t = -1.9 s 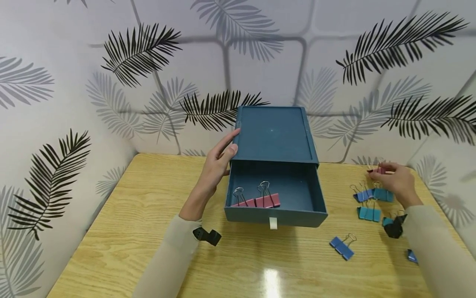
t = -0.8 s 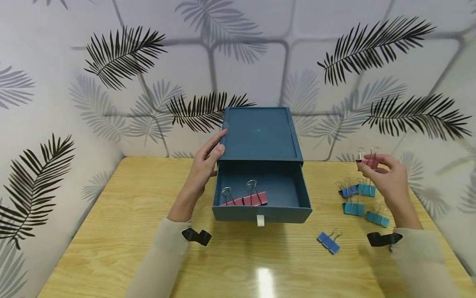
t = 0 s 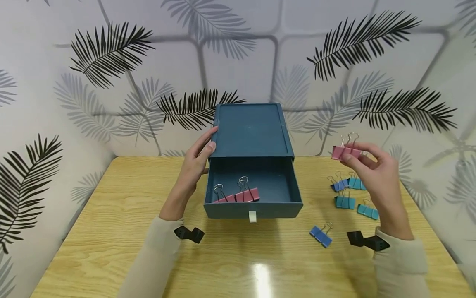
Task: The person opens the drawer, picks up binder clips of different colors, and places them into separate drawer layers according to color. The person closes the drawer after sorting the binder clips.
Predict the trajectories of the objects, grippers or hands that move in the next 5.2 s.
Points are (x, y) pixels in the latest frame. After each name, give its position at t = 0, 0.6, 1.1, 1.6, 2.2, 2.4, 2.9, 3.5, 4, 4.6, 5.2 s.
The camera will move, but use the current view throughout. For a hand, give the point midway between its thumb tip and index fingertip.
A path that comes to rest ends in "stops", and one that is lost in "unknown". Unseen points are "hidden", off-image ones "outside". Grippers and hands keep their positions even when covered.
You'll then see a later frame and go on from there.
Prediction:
pink binder clip: (345, 153) (328, 155) (309, 165) (289, 176) (279, 175) (275, 180) (268, 183) stops
right hand: (337, 153) (326, 153) (310, 164) (294, 173) (281, 174) (278, 176) (270, 178) (268, 175) (280, 176) (280, 213) (256, 219)

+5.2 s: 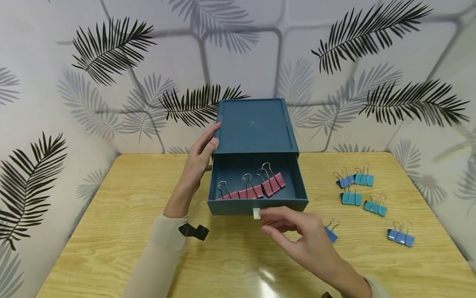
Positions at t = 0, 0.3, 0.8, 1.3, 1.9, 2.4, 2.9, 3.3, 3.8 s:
dark blue drawer with white pull tab: (257, 188) (257, 188) (257, 184) (257, 173) (256, 163) stops
right hand: (260, 217) (256, 215) (256, 205) (255, 187) (253, 171) (253, 167) (259, 175) (262, 184) (253, 184)

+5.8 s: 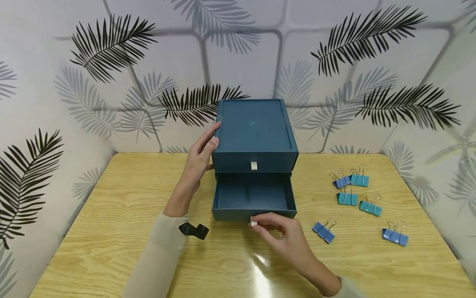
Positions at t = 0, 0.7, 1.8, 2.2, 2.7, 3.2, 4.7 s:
blue binder clip: (324, 232) (324, 232) (324, 232) (324, 232) (324, 231) (325, 231) (331, 217)
right hand: (252, 217) (253, 223) (309, 218) (323, 213) (319, 221) (317, 226) (326, 210)

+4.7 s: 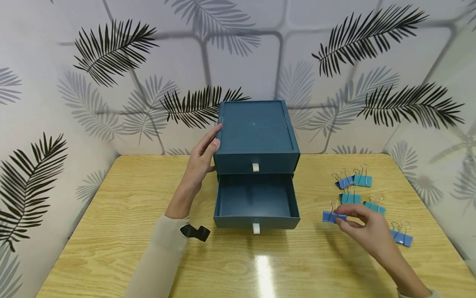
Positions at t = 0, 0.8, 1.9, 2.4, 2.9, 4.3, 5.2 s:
blue binder clip: (334, 218) (324, 210) (283, 201) (258, 202) (238, 205) (229, 213) (229, 212)
right hand: (328, 210) (322, 204) (284, 197) (260, 196) (241, 198) (236, 199) (264, 196)

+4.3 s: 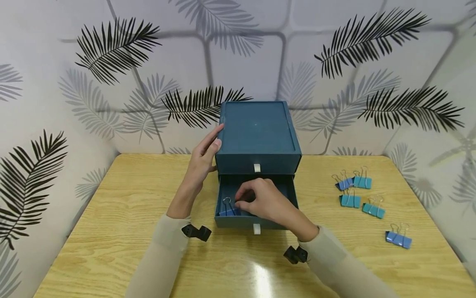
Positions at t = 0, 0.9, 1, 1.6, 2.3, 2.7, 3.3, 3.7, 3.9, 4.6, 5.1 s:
blue binder clip: (399, 239) (399, 239) (399, 239) (399, 239) (399, 239) (399, 239) (399, 239) (399, 239) (400, 237) (395, 237) (392, 233)
right hand: (237, 200) (266, 197) (271, 199) (297, 208) (335, 207) (363, 211) (385, 214) (392, 218) (387, 222) (379, 228) (378, 224)

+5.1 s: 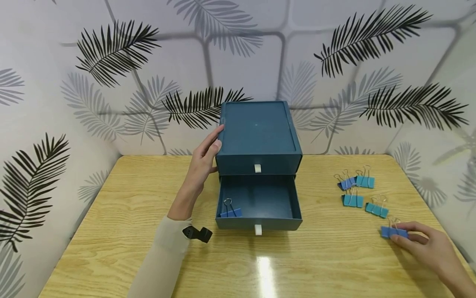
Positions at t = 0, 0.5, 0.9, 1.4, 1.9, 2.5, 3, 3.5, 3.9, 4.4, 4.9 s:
blue binder clip: (394, 233) (389, 226) (385, 222) (378, 216) (366, 212) (352, 206) (335, 197) (321, 193) (307, 195) (292, 195) (274, 196)
right hand: (381, 224) (377, 220) (375, 213) (371, 208) (359, 205) (346, 200) (333, 193) (319, 190) (307, 190) (291, 190) (274, 192)

